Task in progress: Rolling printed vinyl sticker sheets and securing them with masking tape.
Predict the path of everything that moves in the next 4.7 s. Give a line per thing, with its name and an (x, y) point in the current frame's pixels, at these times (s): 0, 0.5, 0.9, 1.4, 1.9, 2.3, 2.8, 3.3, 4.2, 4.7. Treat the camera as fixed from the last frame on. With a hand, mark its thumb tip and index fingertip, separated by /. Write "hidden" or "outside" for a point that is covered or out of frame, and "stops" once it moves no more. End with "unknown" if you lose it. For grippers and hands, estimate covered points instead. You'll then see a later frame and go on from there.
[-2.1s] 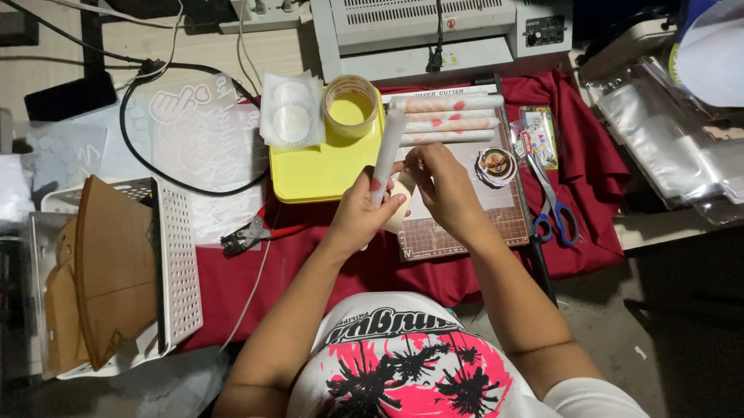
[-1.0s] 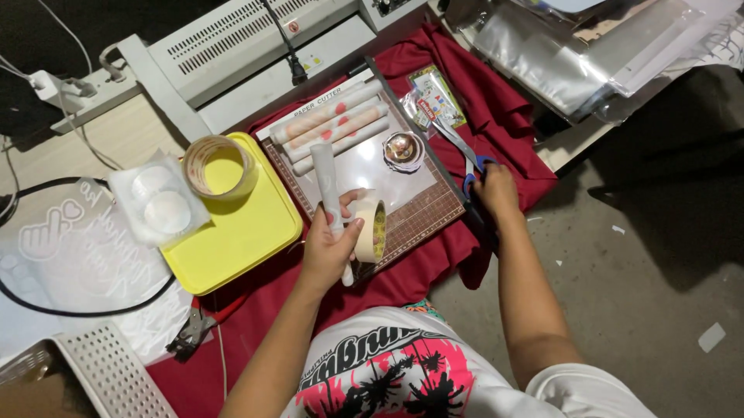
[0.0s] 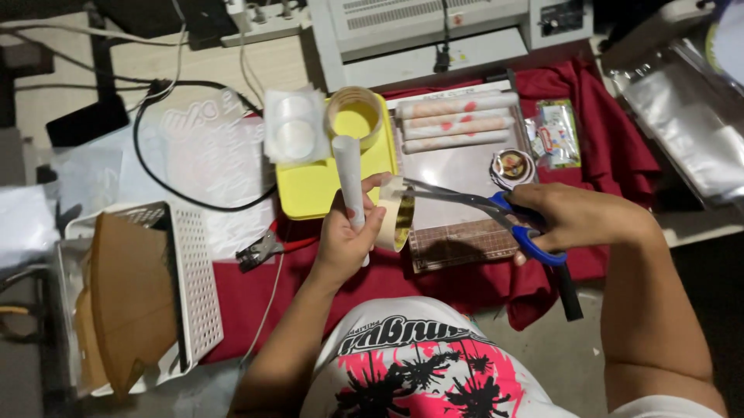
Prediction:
rolled printed sticker sheet: (355, 200) (344, 207) (346, 207) (349, 210) (357, 213) (359, 207) (429, 220) (449, 218) (387, 197) (383, 201)
cream masking tape roll: (395, 221) (380, 230) (383, 230) (382, 232) (382, 234) (387, 242) (442, 254) (463, 254) (469, 226) hidden
blue-handled scissors: (493, 207) (475, 207) (478, 206) (480, 206) (483, 207) (488, 209) (576, 203) (583, 207) (560, 206) (560, 206)
small piece of masking tape: hidden hidden hidden hidden (385, 196) (394, 194) (462, 214) (485, 216) (425, 184) (409, 187)
left hand: (381, 211)/(373, 206) (370, 220)/(360, 216) (373, 220)/(363, 215) (374, 222)/(364, 217) (377, 224)/(365, 220) (383, 226)/(372, 217) (445, 242)/(448, 217) (464, 242)/(464, 224) (410, 211)/(402, 201) (400, 219)/(399, 211)
right hand: (516, 256)/(512, 215) (509, 236)/(484, 194) (513, 236)/(487, 199) (512, 239)/(495, 207) (516, 230)/(503, 207) (523, 232)/(496, 201) (565, 222)/(584, 219) (561, 221)/(580, 205) (481, 209)/(493, 206) (420, 194)/(420, 195)

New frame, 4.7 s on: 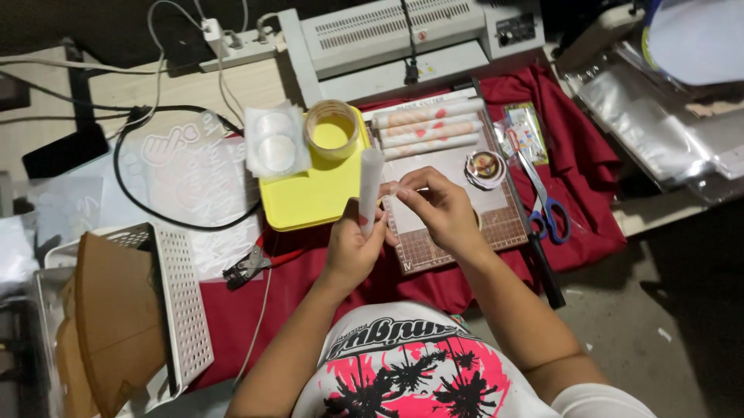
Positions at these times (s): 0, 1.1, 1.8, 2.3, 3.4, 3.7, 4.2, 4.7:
rolled printed sticker sheet: (367, 203) (304, 204) (302, 191) (303, 190) (323, 175) (331, 176) (332, 178) (346, 178)
small piece of masking tape: (392, 188) (399, 202) (392, 190) (390, 185) (365, 183) (344, 183) hidden hidden
left hand: (385, 219)/(384, 212) (322, 196)/(319, 174) (306, 189)/(311, 169) (303, 183)/(304, 171) (346, 194)/(341, 171) (359, 201)/(355, 183) (361, 205)/(357, 187) (367, 213)/(365, 195)
right hand: (402, 194)/(402, 195) (409, 206)/(404, 202) (379, 217)/(391, 195) (382, 217)/(389, 189) (377, 179)/(376, 177) (344, 189)/(349, 187) (343, 193)/(352, 186) (348, 198)/(367, 180)

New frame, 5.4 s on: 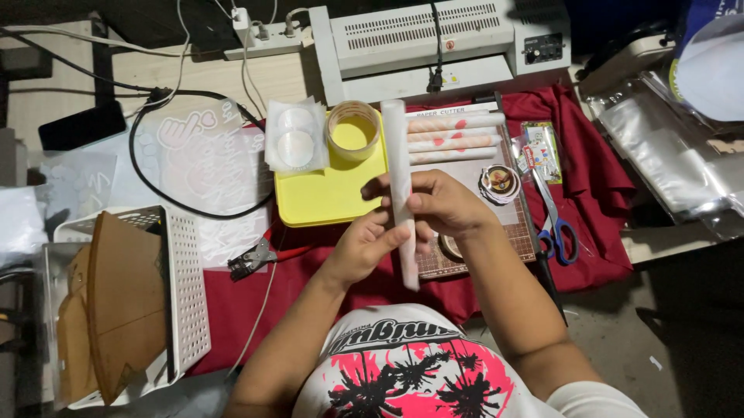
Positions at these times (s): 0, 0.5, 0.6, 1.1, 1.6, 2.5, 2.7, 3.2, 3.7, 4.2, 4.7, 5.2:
rolled printed sticker sheet: (401, 193) (405, 196) (415, 187) (465, 128) (450, 130) (455, 116) stops
translucent finger-heart sticker sheet: (214, 183) (214, 183) (214, 183) (214, 183) (214, 183) (207, 165) (203, 169) (182, 149) (253, 177) (342, 142) stops
left hand: (404, 229)/(421, 223) (398, 215)/(420, 215) (402, 216)/(412, 206) (410, 215)/(410, 197) (402, 207)/(403, 194) (256, 176)/(244, 171) (261, 175)/(246, 170) (219, 167)/(216, 165) (335, 191)/(326, 177) (360, 219)/(366, 200) (357, 222)/(365, 211) (347, 204)/(345, 202)
right hand: (412, 194)/(384, 187) (405, 198)/(390, 199) (413, 192)/(401, 189) (460, 135)/(454, 115) (444, 139)/(444, 122) (264, 214)/(251, 203) (261, 211)/(251, 200) (265, 206)/(252, 191) (319, 193)/(318, 165) (392, 201)/(384, 192) (383, 227)/(381, 208) (385, 200)/(382, 187)

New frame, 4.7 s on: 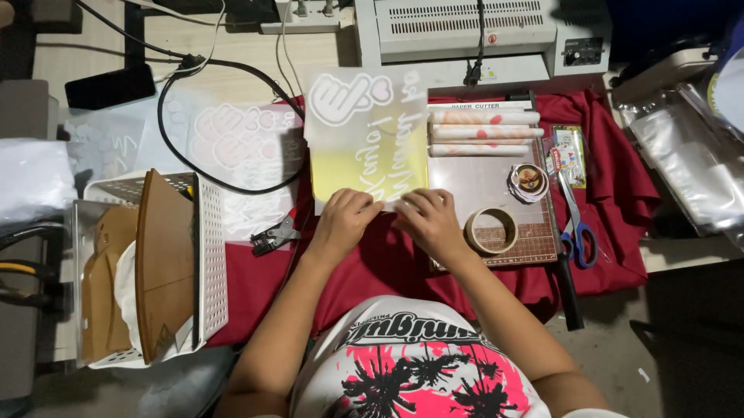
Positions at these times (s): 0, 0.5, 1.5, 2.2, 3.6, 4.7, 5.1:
left hand: (371, 215)/(381, 204) (362, 196)/(360, 193) (345, 193)/(353, 183) (349, 184)/(356, 177) (349, 205)/(346, 193) (351, 204)/(352, 195) (352, 201)/(353, 190)
right hand: (397, 222)/(397, 203) (401, 195)/(399, 182) (389, 188)/(382, 182) (396, 181)/(385, 175) (390, 202)/(381, 189) stops

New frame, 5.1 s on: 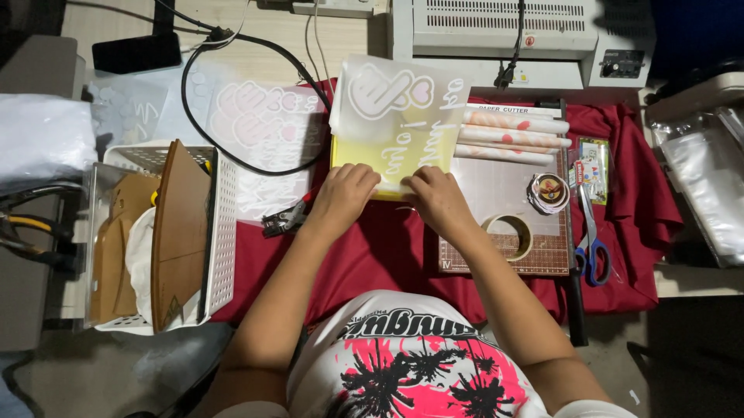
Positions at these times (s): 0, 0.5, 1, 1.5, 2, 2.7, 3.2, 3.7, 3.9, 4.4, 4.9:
translucent finger-heart sticker sheet: (395, 125) (399, 128) (398, 130) (397, 130) (398, 132) (399, 126) (398, 120) (371, 115) (371, 112) (343, 104) (353, 118)
left hand: (375, 192)/(377, 180) (383, 198)/(385, 184) (383, 193)/(382, 183) (380, 195)/(383, 180) (379, 194)/(384, 179) (379, 186)/(383, 170) (362, 180)/(344, 163) (365, 145)/(378, 131) (363, 136)/(379, 121) (320, 121)/(344, 112) (322, 128)/(339, 122)
right hand: (409, 199)/(404, 183) (413, 201)/(411, 185) (414, 195)/(409, 186) (416, 196)/(406, 183) (409, 195)/(405, 182) (408, 188)/(408, 177) (409, 177)/(406, 161) (383, 175)/(384, 154) (384, 167)/(381, 145) (398, 162)/(397, 149) (393, 192)/(388, 180)

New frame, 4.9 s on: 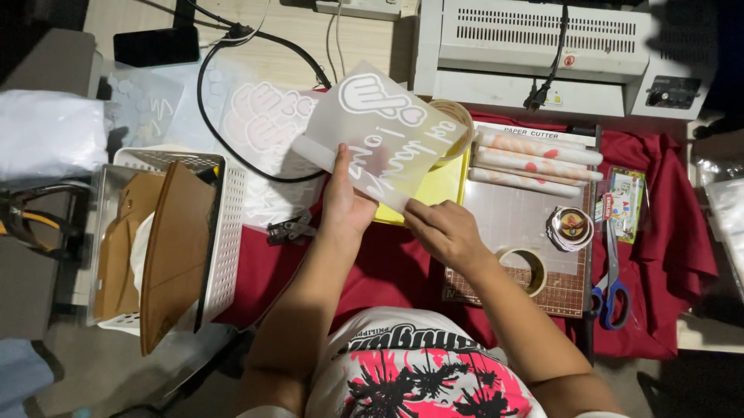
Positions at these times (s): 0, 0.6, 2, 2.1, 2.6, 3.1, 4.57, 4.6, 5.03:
translucent finger-heart sticker sheet: (374, 142) (369, 146) (359, 139) (363, 138) (355, 149) (341, 142) (333, 160) (333, 160) (341, 155)
left hand: (341, 147)/(359, 140) (334, 147)/(357, 130) (340, 144)/(349, 135) (341, 144)/(348, 135) (348, 143)/(361, 130) (333, 136)/(344, 127) (326, 139)/(340, 142) (325, 138)/(340, 142) (327, 145)/(352, 141)
right hand: (410, 222)/(406, 212) (400, 239)/(395, 232) (392, 242)/(390, 228) (391, 242)/(392, 228) (425, 224)/(409, 230) (377, 256)/(372, 236) (381, 247)/(373, 229) (378, 246)/(371, 225) (378, 265)/(368, 243)

